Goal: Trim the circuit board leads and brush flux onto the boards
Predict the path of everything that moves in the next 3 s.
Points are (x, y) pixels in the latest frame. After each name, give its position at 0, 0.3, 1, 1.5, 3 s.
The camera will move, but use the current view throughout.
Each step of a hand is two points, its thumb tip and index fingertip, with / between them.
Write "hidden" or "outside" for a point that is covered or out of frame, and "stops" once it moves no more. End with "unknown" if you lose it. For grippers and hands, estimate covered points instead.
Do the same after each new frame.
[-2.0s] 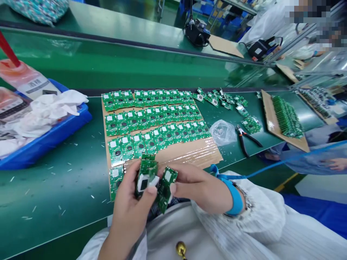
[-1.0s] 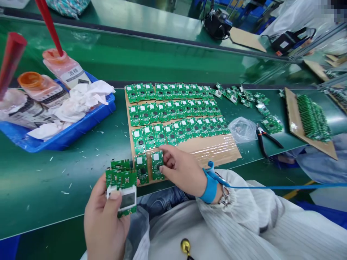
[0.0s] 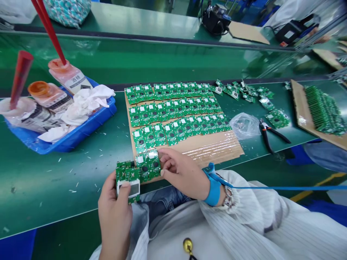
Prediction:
stack of green circuit boards: (129, 184) (131, 183) (140, 176) (136, 180) (155, 167)
green circuit board: hidden hidden (167, 169) (168, 158) hidden
right hand: (164, 171)/(156, 152) (154, 190)/(149, 177) (167, 168)/(162, 167) (174, 168)/(169, 151) (176, 174)/(169, 171)

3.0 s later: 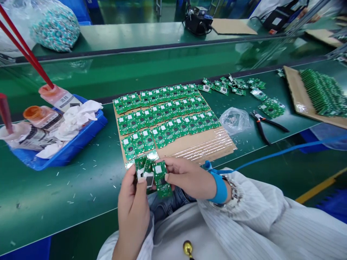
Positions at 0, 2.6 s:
green circuit board: (162, 179) (165, 158)
right hand: (163, 177)/(157, 175) (180, 156)/(182, 153)

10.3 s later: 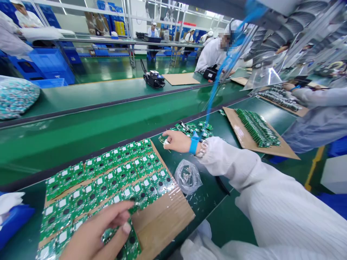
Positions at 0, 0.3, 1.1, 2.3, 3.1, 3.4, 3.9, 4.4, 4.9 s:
bundle of circuit boards with white displays: hidden (155, 182) (153, 201) (150, 208) (150, 209) (150, 208) (162, 203) (162, 205) (153, 207)
green circuit board with display: hidden hidden hidden (177, 143) (174, 142) (174, 140) (154, 188) (154, 193) hidden
green circuit board with display: hidden hidden hidden hidden hidden hidden hidden (189, 128) (179, 125)
left hand: (129, 212)/(133, 194) (162, 180)/(164, 181) (155, 188)/(155, 184) (157, 194)/(152, 191) (156, 197)/(154, 193) (154, 198)/(152, 190) (170, 194)/(162, 196) (172, 195)/(158, 182) (157, 198)/(148, 183)
right hand: (162, 148)/(161, 138) (155, 203)/(147, 165) (175, 140)/(175, 137) (171, 134)/(171, 130) (176, 143)/(176, 139) (175, 143)/(176, 139) (160, 204)/(153, 182) (170, 210)/(154, 190) (177, 128)/(179, 124)

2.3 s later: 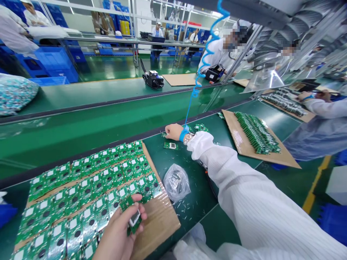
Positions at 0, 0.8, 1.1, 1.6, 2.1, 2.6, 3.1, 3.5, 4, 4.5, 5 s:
bundle of circuit boards with white displays: (132, 214) (132, 216) (132, 215) (141, 212) (143, 213) (136, 213) (136, 211) (138, 213) (131, 235) (123, 238) (167, 206)
green circuit board with display: (171, 146) (168, 145) (168, 143) (139, 193) (137, 199) hidden hidden hidden hidden hidden hidden
green circuit board with display: hidden hidden hidden hidden (178, 132) (173, 128) (170, 129) (167, 134) (124, 246) outside hidden
left hand: (139, 201)/(137, 196) (139, 203)/(138, 198) (137, 204)/(137, 196) (150, 202)/(143, 203) (153, 203)/(143, 187) (139, 205)/(134, 188) (141, 203)/(134, 188) (139, 204)/(136, 189) (132, 224)/(128, 223) (137, 237)/(129, 211) (183, 221)/(166, 168)
right hand: (165, 136)/(166, 132) (170, 146)/(170, 142) (168, 147)/(169, 142) (141, 212)/(137, 187) (149, 220)/(135, 197) (171, 130)/(174, 127) (168, 128)/(169, 126) (165, 133)/(164, 125) (137, 226)/(146, 222) (136, 234)/(141, 238) (176, 239)/(166, 202)

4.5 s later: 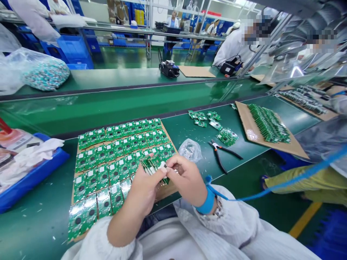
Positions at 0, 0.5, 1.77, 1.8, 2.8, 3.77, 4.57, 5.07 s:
bundle of circuit boards with white displays: (156, 168) (189, 151) (185, 128) (185, 128) (176, 121) (178, 119) (180, 121) (179, 122)
green circuit board: hidden (193, 112) (193, 112) (193, 112) (187, 111) (183, 125) hidden hidden
left hand: (168, 163)/(157, 156) (201, 159)/(186, 131) (183, 133)/(188, 124) (183, 134)/(188, 123) (177, 125)/(173, 121) (179, 123)/(174, 117) (181, 126)/(178, 116) (179, 125)/(179, 121)
right hand: (164, 168)/(168, 170) (198, 164)/(188, 148) (191, 122)/(188, 117) (190, 122)/(188, 116) (185, 106)/(186, 106) (183, 124)/(184, 125) (183, 120)/(183, 121) (178, 110)/(177, 110)

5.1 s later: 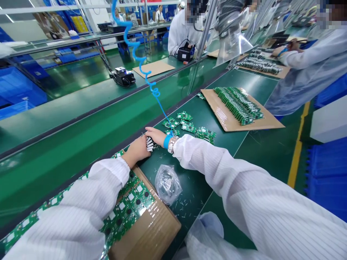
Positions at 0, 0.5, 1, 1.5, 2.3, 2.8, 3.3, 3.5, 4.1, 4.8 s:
green circuit board: hidden hidden (168, 133) (168, 137) (163, 147) (163, 149) (155, 151) (155, 152) (156, 152) hidden
right hand: (143, 132)/(143, 129) (143, 131)/(144, 132) (165, 135)/(165, 131) (164, 137)/(166, 136) (169, 143)/(160, 142) (167, 144)/(166, 146) (159, 149)/(158, 148) (159, 148)/(158, 148) (160, 148)/(160, 149) unknown

